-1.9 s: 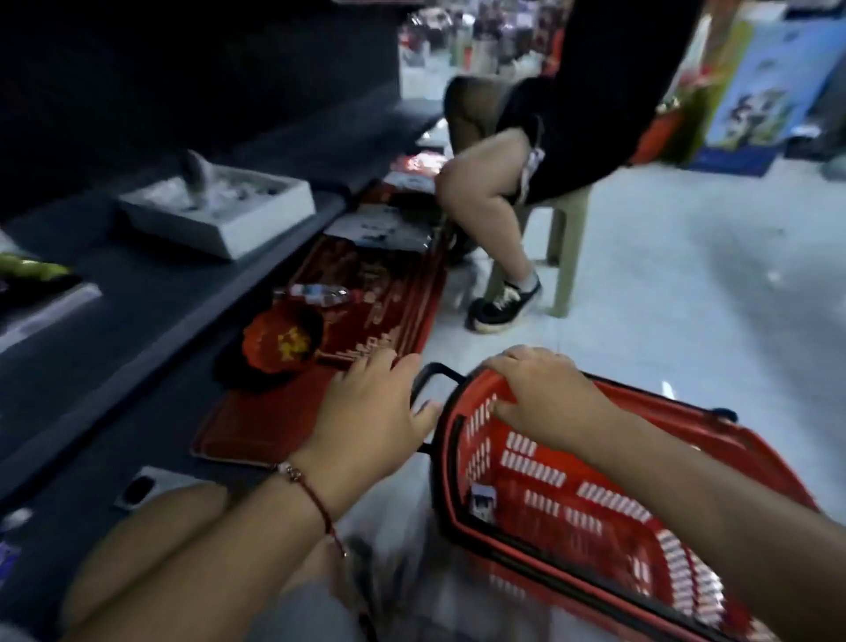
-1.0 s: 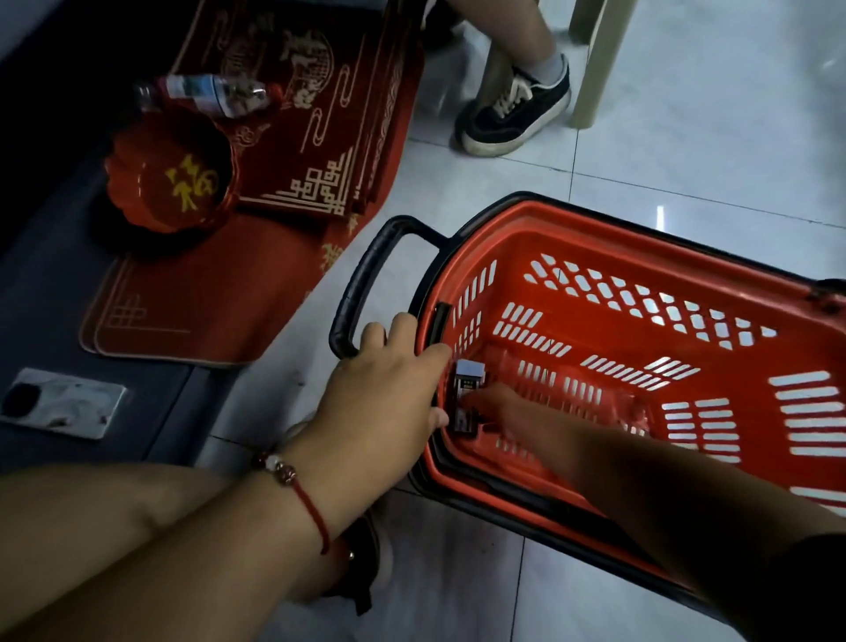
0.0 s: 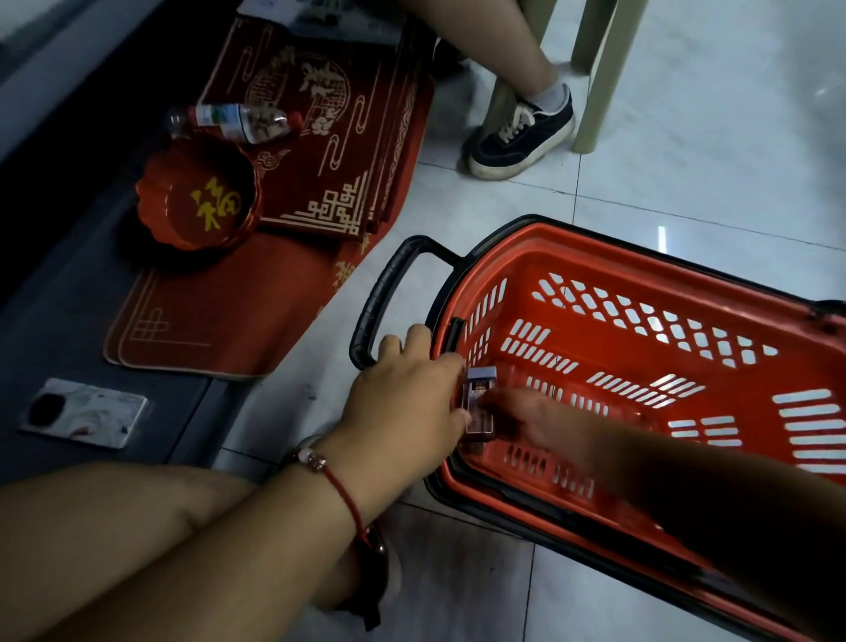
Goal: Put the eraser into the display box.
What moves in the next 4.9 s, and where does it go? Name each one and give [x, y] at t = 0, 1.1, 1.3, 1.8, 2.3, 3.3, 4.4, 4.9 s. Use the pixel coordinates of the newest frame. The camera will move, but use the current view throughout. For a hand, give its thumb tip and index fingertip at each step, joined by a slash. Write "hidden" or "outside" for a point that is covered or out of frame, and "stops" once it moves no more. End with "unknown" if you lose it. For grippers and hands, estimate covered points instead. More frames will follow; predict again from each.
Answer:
left hand: [476, 396]/[467, 343] outside unknown
right hand: [476, 401]/[478, 405] [115, 315]/[51, 282] outside unknown

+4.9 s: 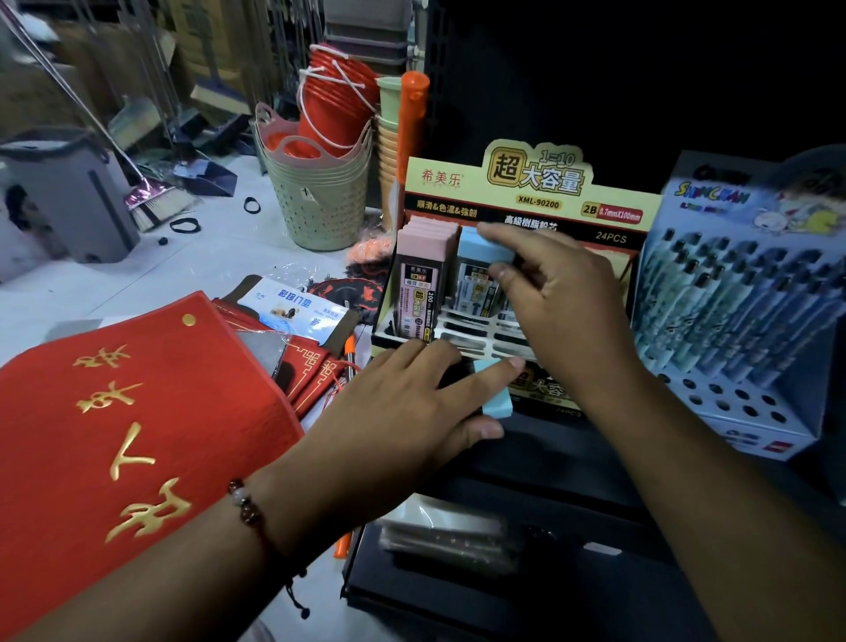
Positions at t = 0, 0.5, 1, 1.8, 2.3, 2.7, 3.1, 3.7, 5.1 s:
teal-capped eraser-like case: [486, 387] [477, 382] [480, 379] [508, 340] [553, 355] [615, 260] [566, 284] [535, 283] [540, 275]
teal-capped eraser-like case: hidden hidden hidden [481, 327] [491, 343] [506, 361] [507, 372] [500, 376] [515, 365]
left hand: [494, 413]/[508, 351] [485, 408]/[497, 345] [486, 408]/[497, 341] [499, 337]/[517, 310] [484, 345]/[522, 309] [504, 385]/[508, 316] [506, 400]/[510, 339] [497, 403]/[502, 343] [515, 381]/[521, 325]
right hand: [503, 263]/[489, 211] [497, 264]/[492, 224] [495, 296]/[499, 222] [503, 360]/[518, 310] [579, 314]/[585, 288] [658, 235]/[671, 214] [588, 267]/[594, 228] [554, 262]/[552, 224] [560, 348]/[567, 261]

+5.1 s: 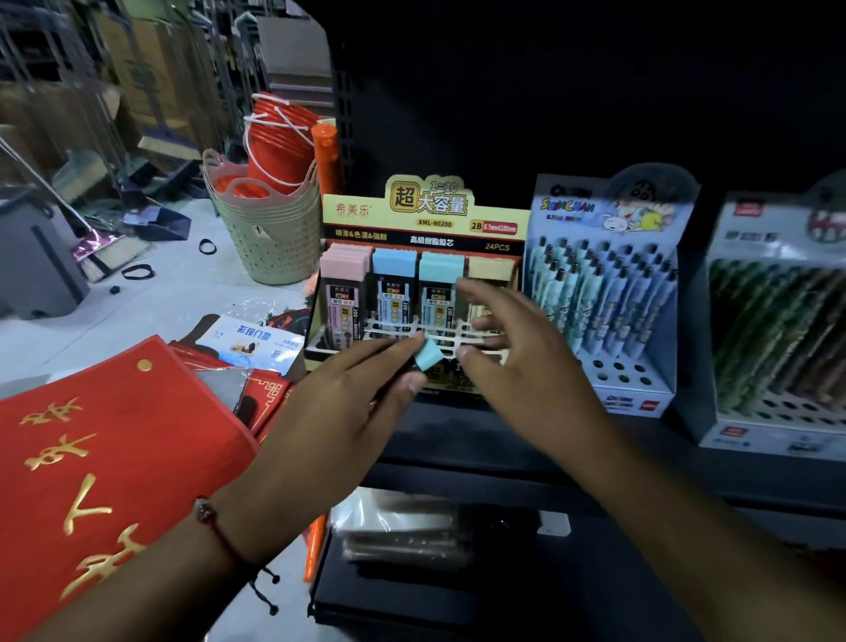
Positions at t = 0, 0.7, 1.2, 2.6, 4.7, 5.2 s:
teal-capped eraser-like case: [418, 360] [432, 408] [478, 346] [447, 298] hidden hidden
left hand: [415, 373]/[423, 327] [435, 372]/[447, 343] [433, 408]/[428, 354] [427, 435]/[405, 343] unknown
right hand: [460, 343]/[456, 271] [462, 374]/[454, 347] [498, 318]/[494, 281] [459, 273]/[456, 243] unknown

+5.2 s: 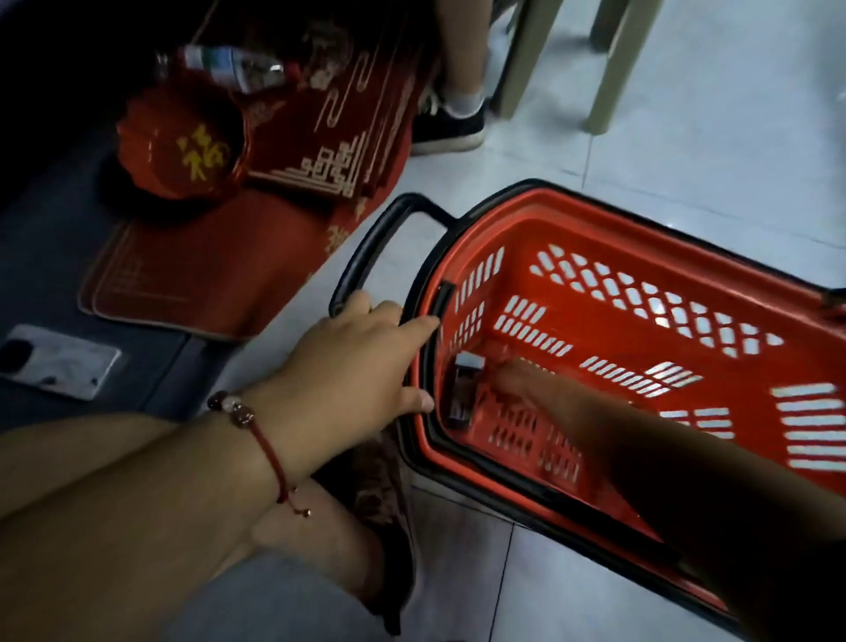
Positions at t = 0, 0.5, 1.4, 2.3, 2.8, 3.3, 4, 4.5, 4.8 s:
teal-capped eraser-like case: [464, 388] [450, 382] [493, 489] hidden hidden hidden hidden hidden hidden
left hand: [443, 387]/[443, 293] [436, 385]/[430, 289] [423, 248]/[444, 256] unknown
right hand: [480, 386]/[479, 385] [440, 393]/[445, 401] [475, 374]/[424, 374] unknown

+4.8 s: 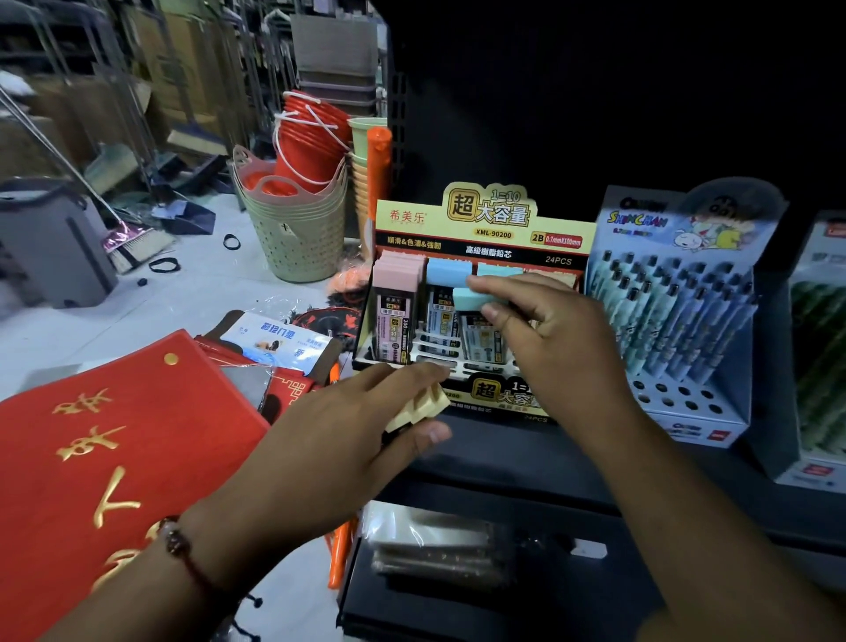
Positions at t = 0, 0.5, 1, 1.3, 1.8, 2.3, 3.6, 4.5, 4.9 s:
yellow-capped eraser-like case: [432, 400] [431, 394] [452, 386] [530, 446] [720, 380] [623, 321] [572, 330] [566, 328] [570, 321]
yellow-capped eraser-like case: [415, 408] [418, 402] [417, 369] [457, 391] [539, 464] [503, 422] [504, 424] [508, 427] [493, 422]
yellow-capped eraser-like case: [397, 417] [399, 412] [391, 379] [432, 403] [518, 474] [483, 434] [484, 434] [487, 438] [473, 432]
left hand: [445, 430]/[454, 361] [446, 423]/[458, 351] [456, 373]/[451, 353] [494, 402]/[477, 364] [562, 503]/[541, 400] [519, 448]/[500, 363] [520, 449]/[508, 361] [525, 451]/[512, 363] [510, 446]/[491, 355]
right hand: [490, 305]/[474, 270] [505, 313]/[506, 273] [433, 390]/[435, 340] [515, 381]/[512, 348] [670, 321]/[678, 288] [599, 287]/[599, 247] [572, 291]/[557, 259] [572, 322]/[561, 268] [536, 348]/[549, 262]

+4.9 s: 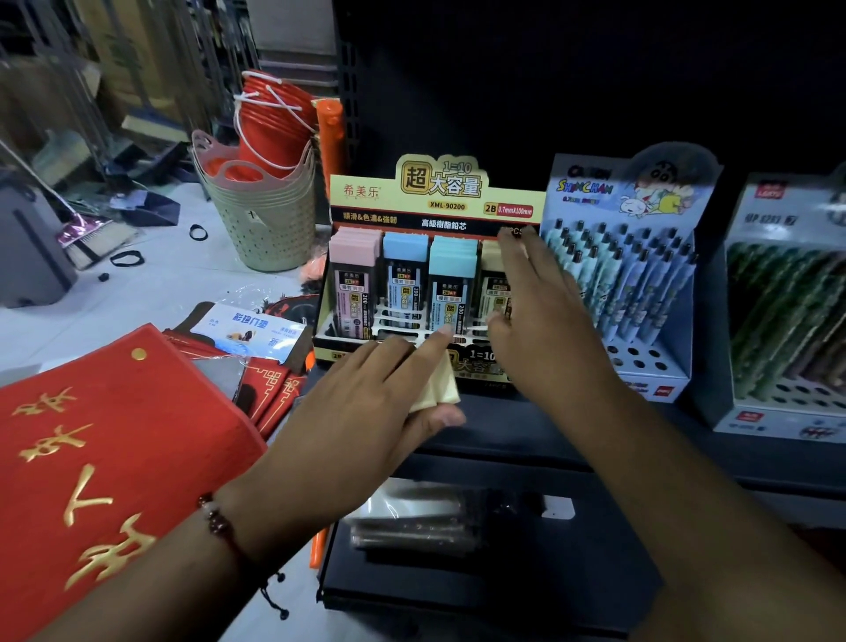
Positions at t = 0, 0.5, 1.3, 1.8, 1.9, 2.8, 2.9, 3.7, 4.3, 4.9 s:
yellow-capped eraser-like case: [446, 381] [444, 348] [558, 273] [535, 263] [528, 264] [503, 284] [505, 284] [496, 285] [512, 284] [512, 284]
yellow-capped eraser-like case: [427, 392] [411, 363] [413, 367] [422, 369] [422, 373] [429, 381] [430, 381] [428, 384] [415, 340] [492, 338]
left hand: [460, 402]/[445, 318] [452, 365]/[450, 303] [435, 349]/[446, 315] [455, 391]/[435, 316] [453, 396]/[430, 319] [461, 405]/[439, 330] [463, 405]/[440, 332] [462, 406]/[441, 335] [432, 343]/[431, 300] [439, 374]/[432, 332]
right hand: [491, 312]/[501, 227] [435, 372]/[432, 299] [600, 250]/[595, 231] [561, 240]/[563, 207] [551, 243]/[553, 209] [529, 261]/[517, 230] [533, 256]/[524, 223] [512, 313]/[521, 230] [403, 363]/[397, 288] [516, 313]/[518, 286]

